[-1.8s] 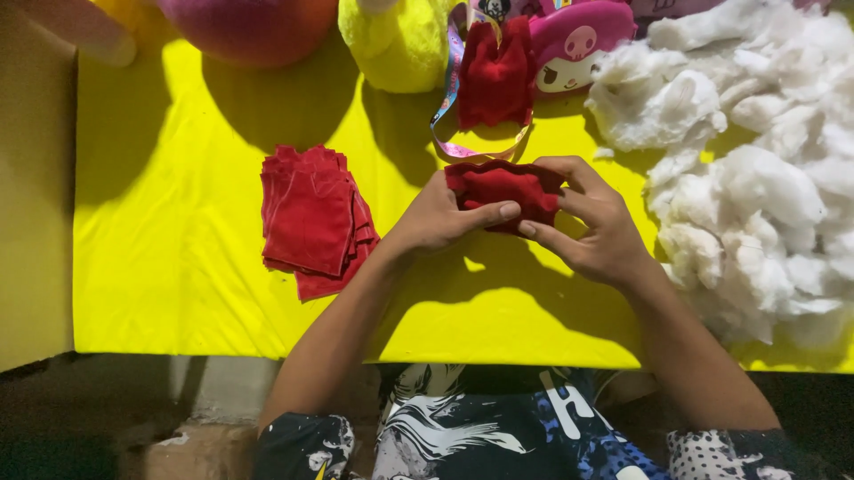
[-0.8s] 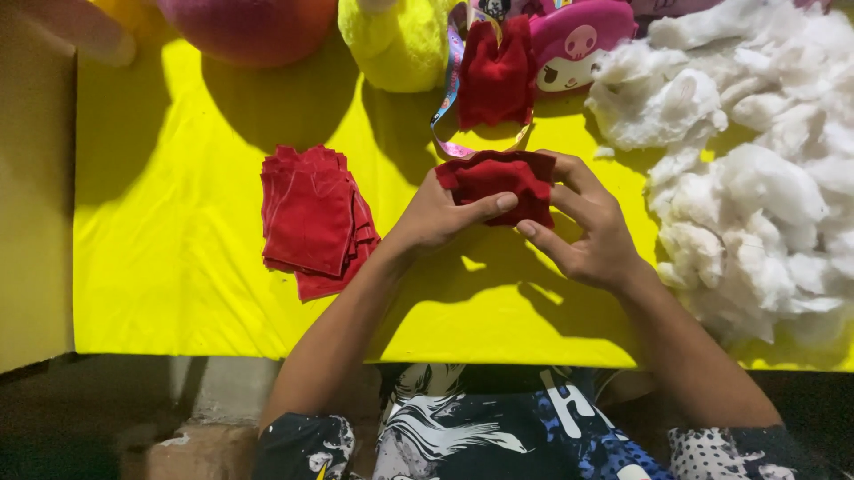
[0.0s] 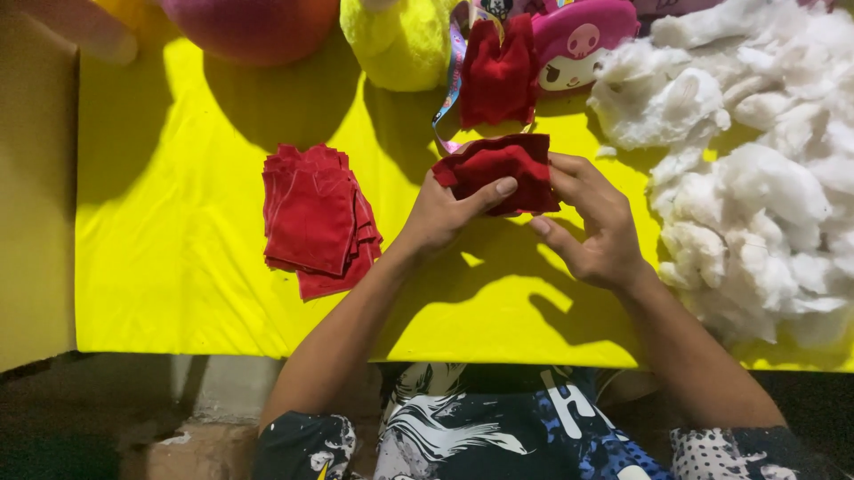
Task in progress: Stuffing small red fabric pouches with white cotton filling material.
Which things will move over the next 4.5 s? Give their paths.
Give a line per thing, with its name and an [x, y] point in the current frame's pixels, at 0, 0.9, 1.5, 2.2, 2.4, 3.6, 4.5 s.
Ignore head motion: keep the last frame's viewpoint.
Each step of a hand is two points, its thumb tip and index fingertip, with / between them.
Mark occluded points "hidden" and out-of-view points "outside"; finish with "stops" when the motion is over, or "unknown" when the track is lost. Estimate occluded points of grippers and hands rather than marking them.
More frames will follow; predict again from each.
red fabric pouch: [496, 176] [497, 191] [508, 206] [510, 211] [510, 215] [508, 208] [497, 197]
left hand: [515, 184]/[512, 155] [513, 185]/[517, 163] [516, 196]/[517, 168] [513, 192]/[521, 174] [521, 199]/[527, 186] [517, 242]/[544, 150] [490, 235]/[532, 143]
right hand: [537, 219]/[534, 165] [535, 209]/[522, 185] [531, 213]/[527, 212] [534, 211]/[537, 223] [531, 216]/[539, 231] [542, 201]/[542, 232] [573, 178]/[557, 167]

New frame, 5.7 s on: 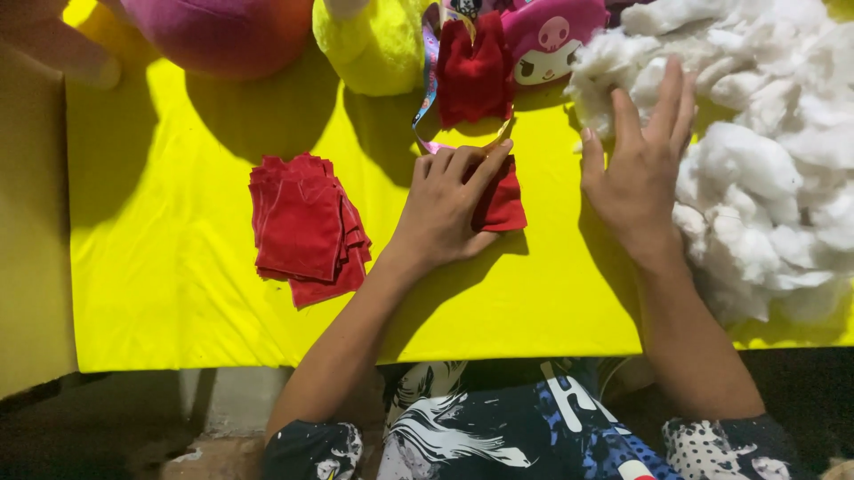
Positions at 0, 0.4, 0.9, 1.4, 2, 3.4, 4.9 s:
red fabric pouch: [480, 193] [485, 197] [481, 200] [481, 205] [485, 202] [484, 214] [489, 219]
tiny white cotton bit: hidden hidden [533, 170] [514, 193] [515, 184] hidden hidden
left hand: [507, 229]/[506, 145] [526, 233]/[511, 144] [516, 227]/[510, 141] [514, 238]/[509, 135] [501, 203]/[491, 167] [499, 189]/[507, 182] [514, 190]/[504, 187]
right hand: [588, 130]/[613, 95] [633, 115]/[642, 92] [543, 169]/[534, 166] [518, 194]/[520, 188] [521, 190]/[519, 181] [498, 225]/[492, 222] [599, 184]/[638, 117]

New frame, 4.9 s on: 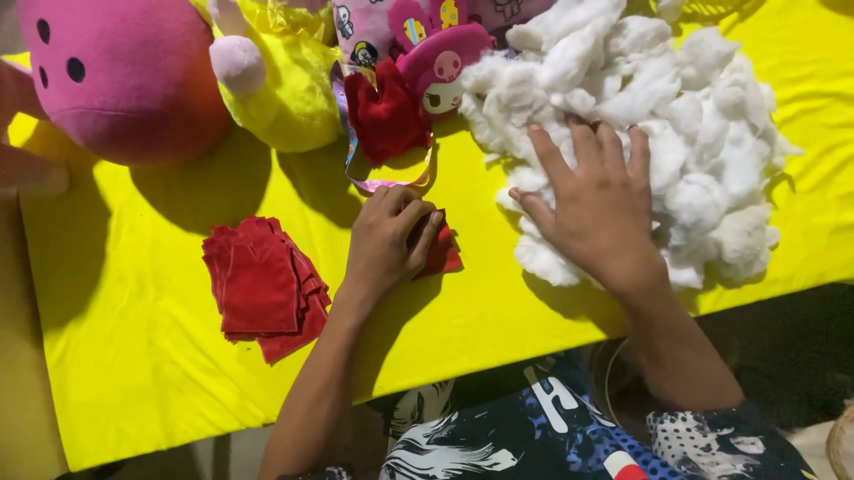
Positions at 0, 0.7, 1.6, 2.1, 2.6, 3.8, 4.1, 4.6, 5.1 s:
red fabric pouch: [422, 245] [411, 243] [403, 239] stops
white cotton tuft: hidden hidden [540, 180] [592, 205] [587, 197] [491, 127] [505, 141] [478, 163] [431, 184]
long white cotton piece: hidden hidden hidden hidden hidden [390, 221] [422, 182] hidden hidden
left hand: [438, 214]/[430, 213] [429, 211]/[428, 208] [530, 169]/[543, 144] [540, 157]/[547, 146] [504, 192]/[536, 134] [394, 189]/[397, 184] [416, 159]/[404, 153] [429, 175]/[428, 153] [428, 234]/[412, 195]
right hand: [514, 193]/[534, 125] [457, 299]/[446, 288] [549, 179]/[554, 173] [605, 215]/[611, 201] [609, 214]/[619, 193] [491, 134]/[498, 124] [513, 155]/[519, 136] [489, 162]/[493, 150] [460, 179]/[428, 172]

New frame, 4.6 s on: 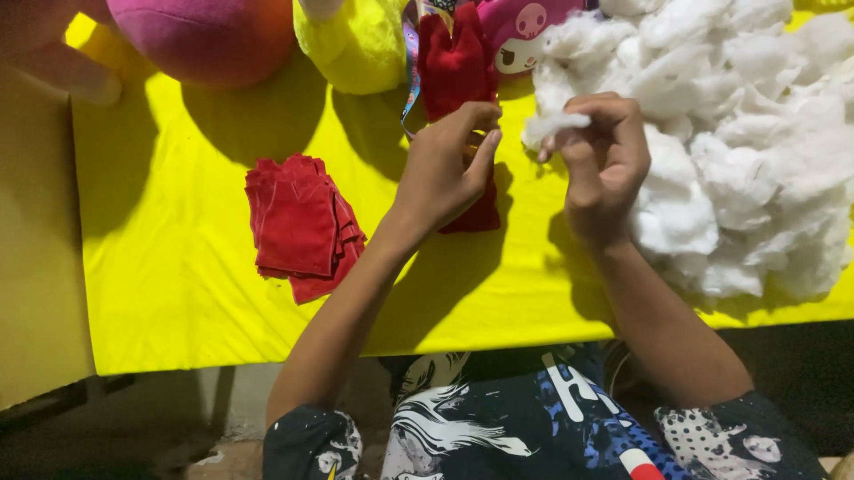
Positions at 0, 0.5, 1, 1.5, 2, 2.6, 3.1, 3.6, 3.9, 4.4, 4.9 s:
red fabric pouch: [458, 199] [453, 194] [451, 176] [448, 182] [450, 185] [444, 186] [454, 191] [449, 190] [454, 193] stops
white cotton tuft: [556, 125] [496, 144] [508, 138] [495, 166] [486, 171] [474, 185] [490, 175] [465, 176] hidden hidden hidden
left hand: [496, 134]/[499, 111] [481, 197]/[471, 154] [465, 183]/[453, 131] [459, 171]/[457, 141] [464, 169]/[465, 151] [457, 155]/[468, 155] [461, 164]/[472, 158] [459, 160]/[470, 153] [462, 164]/[470, 157] stops
right hand: [569, 126]/[576, 114] [528, 143]/[496, 130] [517, 141]/[523, 122] [491, 167]/[485, 154] [474, 170]/[475, 168] [476, 194]/[460, 181] [492, 179]/[476, 165] [470, 182]/[461, 171] [463, 206]/[472, 196] [460, 211]/[469, 199] [462, 209]/[482, 219]

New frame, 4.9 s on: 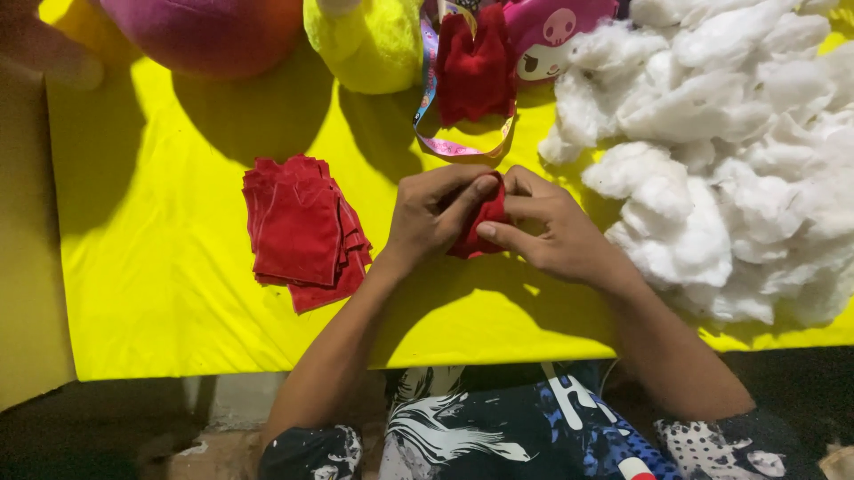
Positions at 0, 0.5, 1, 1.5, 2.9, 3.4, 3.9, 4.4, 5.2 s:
red fabric pouch: [474, 216] [479, 205] stops
small white cotton wad: hidden hidden hidden hidden hidden [556, 125] [579, 144] [573, 167] [576, 160]
off-white cotton clump: hidden hidden hidden hidden hidden [528, 141] [538, 158] [535, 148] [569, 79]
left hand: [489, 182]/[498, 175] [497, 225]/[493, 172] [500, 228]/[495, 163] [496, 230]/[499, 178] [498, 209]/[492, 173] [486, 199]/[488, 150] [487, 203]/[489, 157] stops
right hand: [481, 228]/[501, 238] [504, 212]/[490, 209] [516, 201]/[501, 196] [510, 218]/[492, 218] [544, 152]/[542, 129] [560, 143]/[560, 128] [586, 144]/[571, 123] [574, 133]/[584, 122] [576, 163]/[586, 92]

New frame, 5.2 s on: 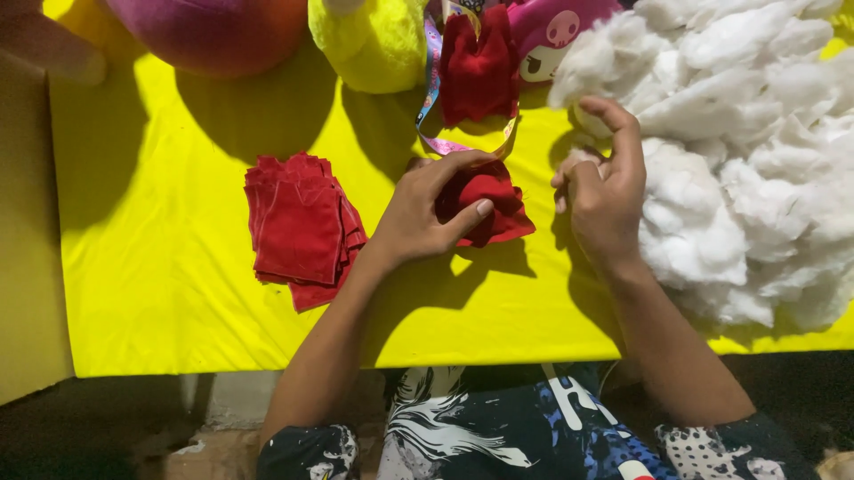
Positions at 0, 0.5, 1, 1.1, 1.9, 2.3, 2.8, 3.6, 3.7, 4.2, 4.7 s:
red fabric pouch: [482, 203] [476, 195] [469, 193] [470, 195] [472, 199] [474, 221] [472, 216] [471, 221] [470, 222] stops
small white cotton wad: [578, 161] [552, 170] [538, 182] [529, 188] [525, 173] [512, 187] [522, 186] [508, 204] [507, 200] [503, 201] [497, 200]
off-white cotton clump: [571, 80] [529, 99] stops
left hand: [492, 208]/[495, 158] [482, 197]/[479, 157] [477, 192]/[474, 155] [478, 194]/[475, 157] [486, 202]/[483, 158] [481, 190]/[488, 182] [480, 183]/[490, 176] [482, 187]/[491, 185] [486, 185]/[494, 184] [484, 184]/[493, 182] [483, 183]/[486, 181]
right hand: [578, 165]/[588, 93] [546, 181]/[544, 141] [524, 196]/[509, 149] [536, 187]/[506, 147] [512, 187]/[521, 160] [506, 202]/[510, 173] [522, 195]/[528, 161] [504, 211]/[510, 176] [508, 207]/[514, 177] [489, 206]/[493, 196] [492, 200]/[487, 186]

